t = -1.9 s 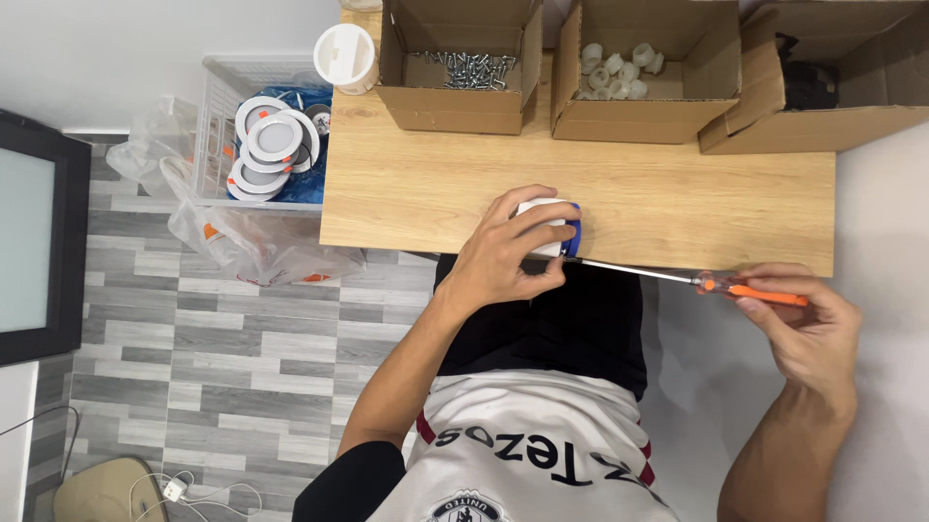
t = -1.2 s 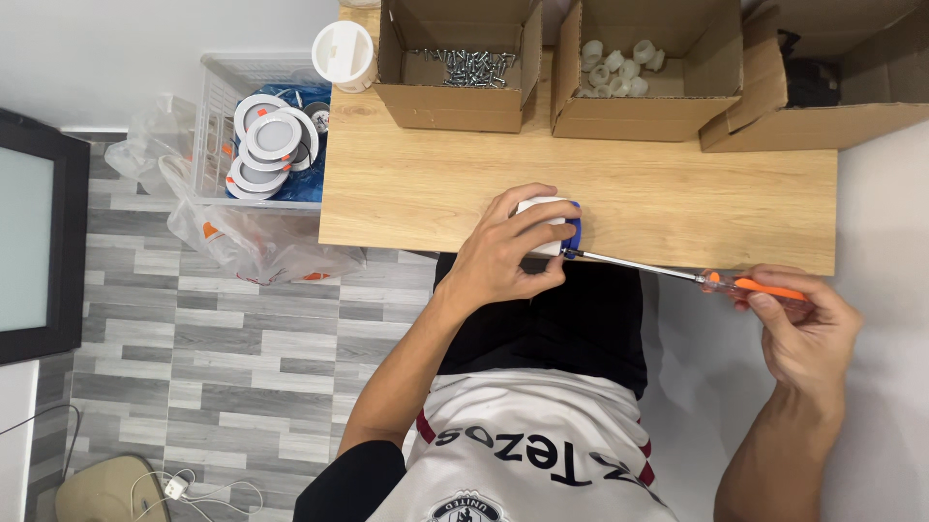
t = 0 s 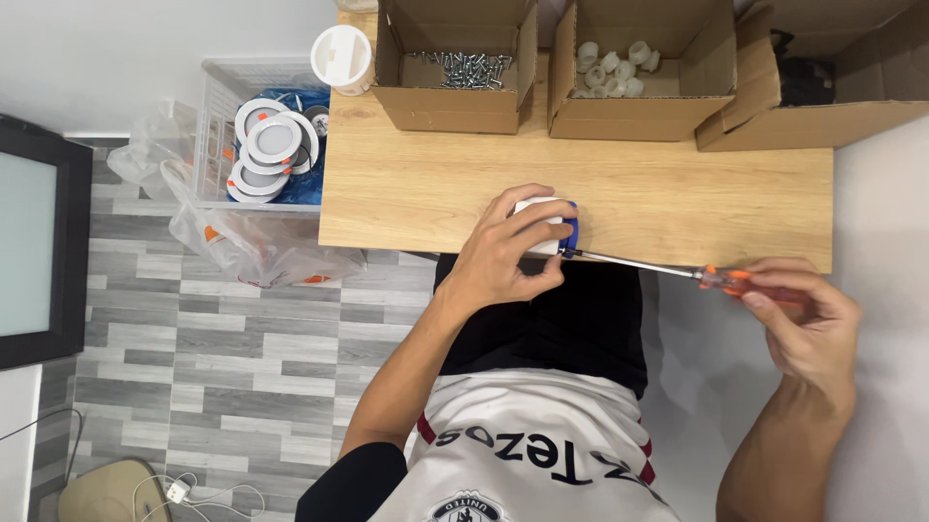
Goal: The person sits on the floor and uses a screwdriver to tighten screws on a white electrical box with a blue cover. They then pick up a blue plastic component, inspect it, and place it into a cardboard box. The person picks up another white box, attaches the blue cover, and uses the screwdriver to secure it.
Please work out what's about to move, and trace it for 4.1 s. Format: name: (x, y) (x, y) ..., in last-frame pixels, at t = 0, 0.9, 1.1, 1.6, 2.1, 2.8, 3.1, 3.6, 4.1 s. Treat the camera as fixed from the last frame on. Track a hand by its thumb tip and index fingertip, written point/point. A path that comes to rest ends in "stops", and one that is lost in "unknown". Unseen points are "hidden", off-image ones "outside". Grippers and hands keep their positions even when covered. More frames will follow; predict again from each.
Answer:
orange-handled screwdriver: (697, 274) (694, 269) (700, 270) (715, 268) (727, 247) (673, 213) (640, 187) stops
white electrical box: (539, 226) (536, 226) (537, 226) (536, 228) (531, 230) (531, 230) (536, 232) (530, 204) (490, 190)
left hand: (555, 250)/(567, 235) (554, 250)/(566, 238) (555, 250)/(565, 238) (568, 245)/(564, 245) (556, 205)/(557, 194) (561, 216)/(544, 192) (564, 216)/(560, 204) (531, 176)/(532, 182) (546, 208)/(563, 196)
right hand: (746, 298)/(757, 282) (757, 279)/(749, 255) (759, 283)/(758, 272) (762, 299)/(784, 293) (773, 284)/(809, 280) (706, 245)/(722, 233) (664, 222)/(675, 204) (533, 252)/(554, 191) (542, 252)/(572, 193)

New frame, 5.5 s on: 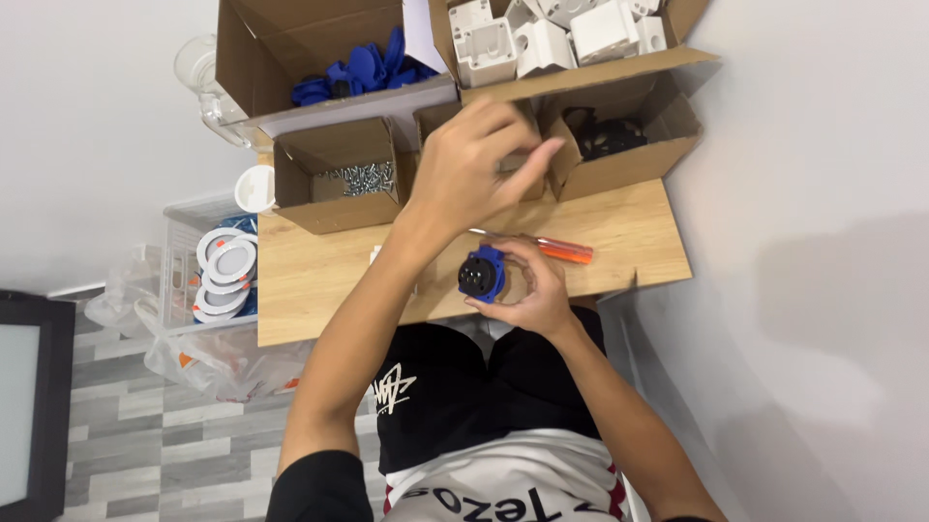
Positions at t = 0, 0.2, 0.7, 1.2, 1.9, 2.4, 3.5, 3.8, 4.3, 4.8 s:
blue socket cover with flip lid: (482, 274) (482, 280) (497, 378) (491, 388) (495, 437) (514, 422) (473, 399) (450, 408) (420, 415) (436, 387)
left hand: (556, 142)/(527, 156) (516, 254)/(513, 249) (523, 399)/(500, 347) (517, 400)/(497, 360) (518, 447)/(511, 412) (536, 433)/(531, 399) (440, 437)/(451, 416) (436, 468)/(422, 431) (409, 497)/(392, 433) (415, 381)/(418, 391)
right hand: (466, 304)/(495, 245) (466, 306)/(498, 250) (490, 389)/(516, 353) (662, 406)/(664, 399) (646, 408)/(650, 412) (648, 404)/(650, 406) (467, 428)/(494, 364) (453, 428)/(472, 367) (432, 417)/(440, 361) (442, 410)/(450, 348)

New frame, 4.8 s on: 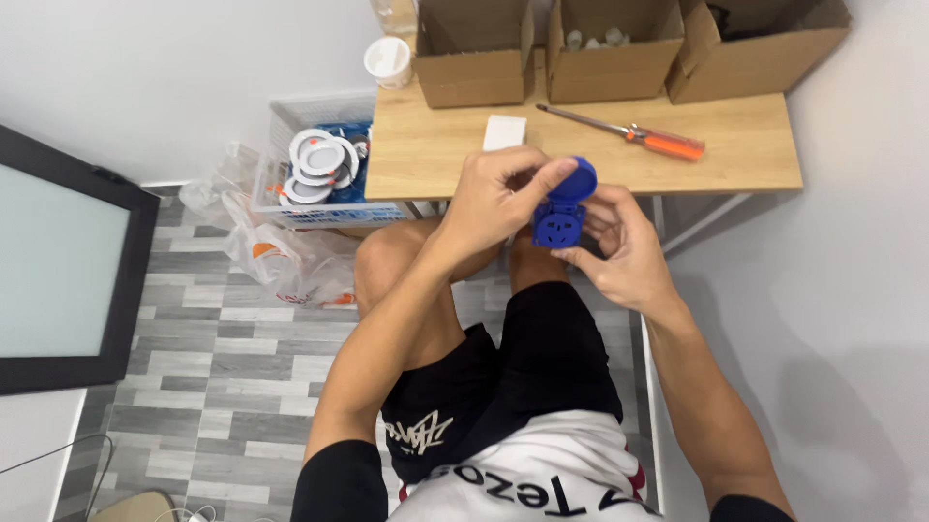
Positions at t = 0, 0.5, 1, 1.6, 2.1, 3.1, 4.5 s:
blue socket cover with flip lid: (562, 212) (585, 189) (647, 126) (648, 67) (568, 39) (525, 42) hidden
left hand: (572, 162)/(563, 186) (595, 179)/(590, 154) (652, 148)/(661, 82) (670, 26)/(651, 32) (562, 53)/outside (525, 66)/(521, 12) (520, 131)/(513, 74)
right hand: (550, 253)/(576, 186) (573, 231)/(603, 150) (628, 172)/(667, 96) (629, 117)/(661, 58) (569, 104)/(598, 21) (542, 66)/(545, 60) (559, 147)/(559, 142)

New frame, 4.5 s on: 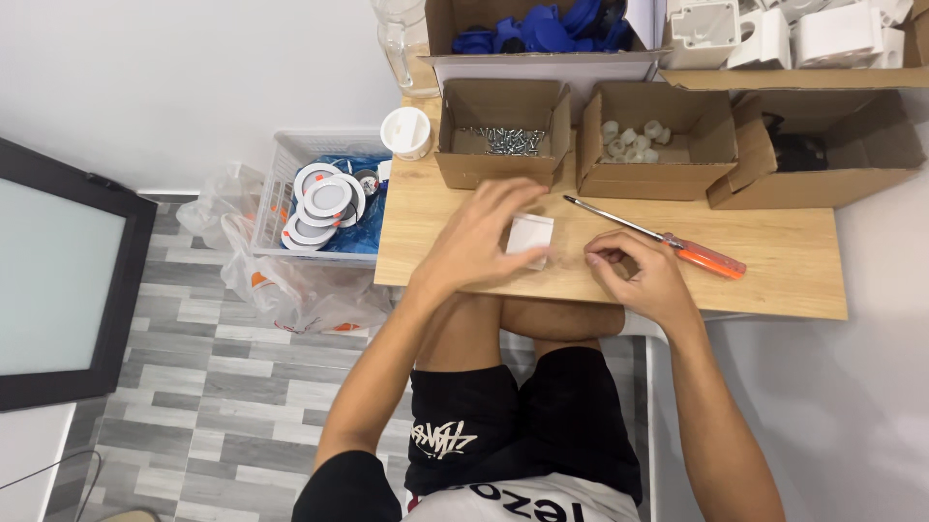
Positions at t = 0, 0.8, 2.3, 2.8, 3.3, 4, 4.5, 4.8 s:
white electrical box: (530, 239) (560, 229) (559, 228) (562, 222) (571, 234) outside outside hidden
left hand: (551, 252)/(548, 190) (554, 247)/(547, 188) (563, 259)/(558, 198) (554, 256)/(544, 192) (568, 264)/(562, 195) (553, 246)/(554, 213) (552, 251)/(557, 225) (519, 276)/(517, 255)
right hand: (591, 259)/(590, 254) (561, 257)/(575, 202) (558, 264)/(583, 199) (577, 245)/(597, 186) (560, 260)/(584, 199) outside (646, 119)/(659, 81) (517, 260)/(517, 226)

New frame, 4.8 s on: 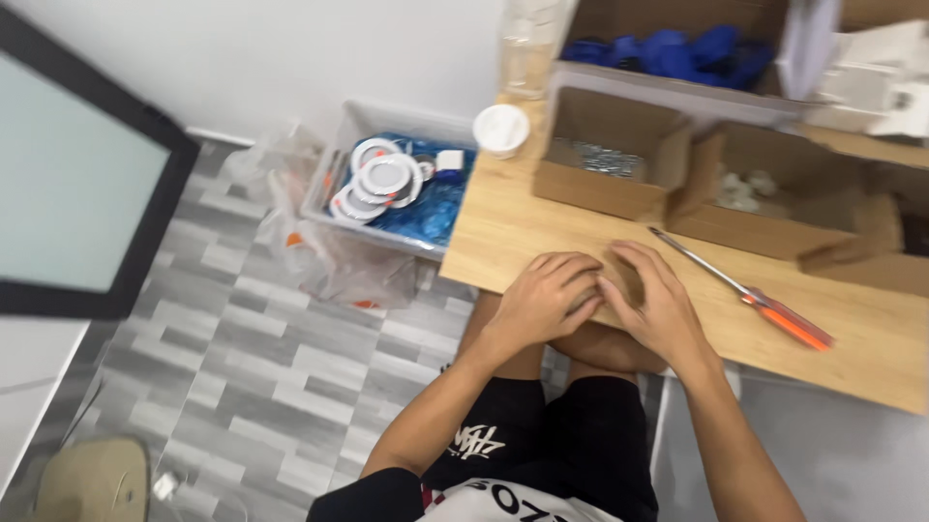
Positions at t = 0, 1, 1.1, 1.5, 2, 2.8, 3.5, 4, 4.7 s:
white electrical box with blue cover: hidden hidden hidden hidden (437, 219) (473, 253) (464, 179) (652, 287) (650, 292)
left hand: (595, 300)/(597, 279) (412, 157)/(435, 158) (410, 160)/(438, 162) (414, 207)/(439, 207) (399, 121)/(416, 120) (482, 250)/(492, 237) (475, 205)/(457, 169) (654, 323)/(668, 274) (669, 311)/(655, 286)
right hand: (601, 285)/(609, 251) (591, 285)/(595, 274) (594, 285)/(596, 273) (602, 287)/(605, 273) (606, 293)/(613, 282) (594, 282)/(598, 270) (603, 294)/(609, 272) (646, 329)/(674, 251) (644, 322)/(672, 258)

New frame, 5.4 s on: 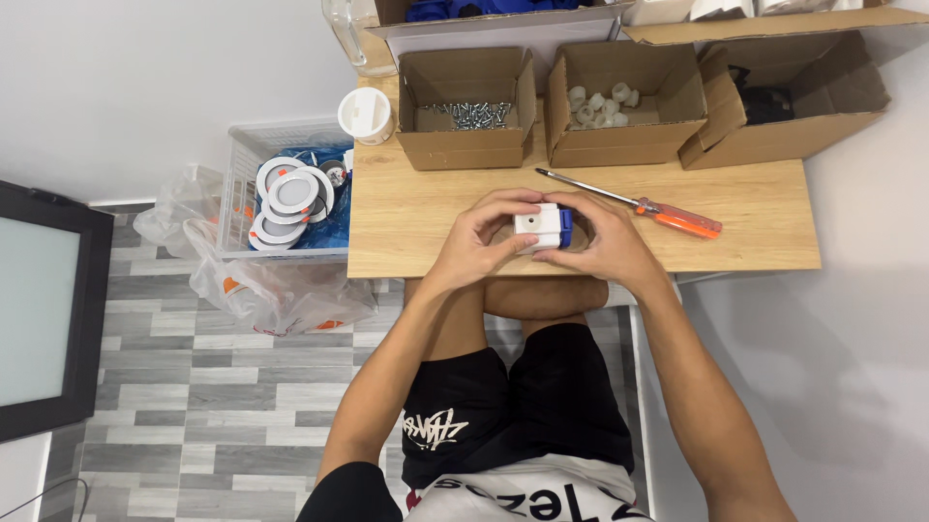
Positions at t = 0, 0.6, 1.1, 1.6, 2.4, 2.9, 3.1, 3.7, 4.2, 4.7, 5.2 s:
orange-handled screwdriver: (634, 203) (634, 203) (634, 203) (634, 203) (635, 215) (702, 265) (694, 272) (678, 270) stops
left hand: (541, 242)/(539, 213) (536, 228)/(550, 212) (550, 231)/(542, 210) (596, 99)/(601, 92) (569, 259)/(575, 213) stops
right hand: (540, 258)/(544, 198) (541, 256)/(546, 198) (542, 258)/(548, 196) (540, 255)/(550, 197) (649, 239)/(657, 221) (765, 271)/(777, 273) (751, 275)/(763, 277) (758, 257)/(733, 277) (722, 288)/(733, 273) (732, 258)/(726, 256) (734, 246)/(708, 264)

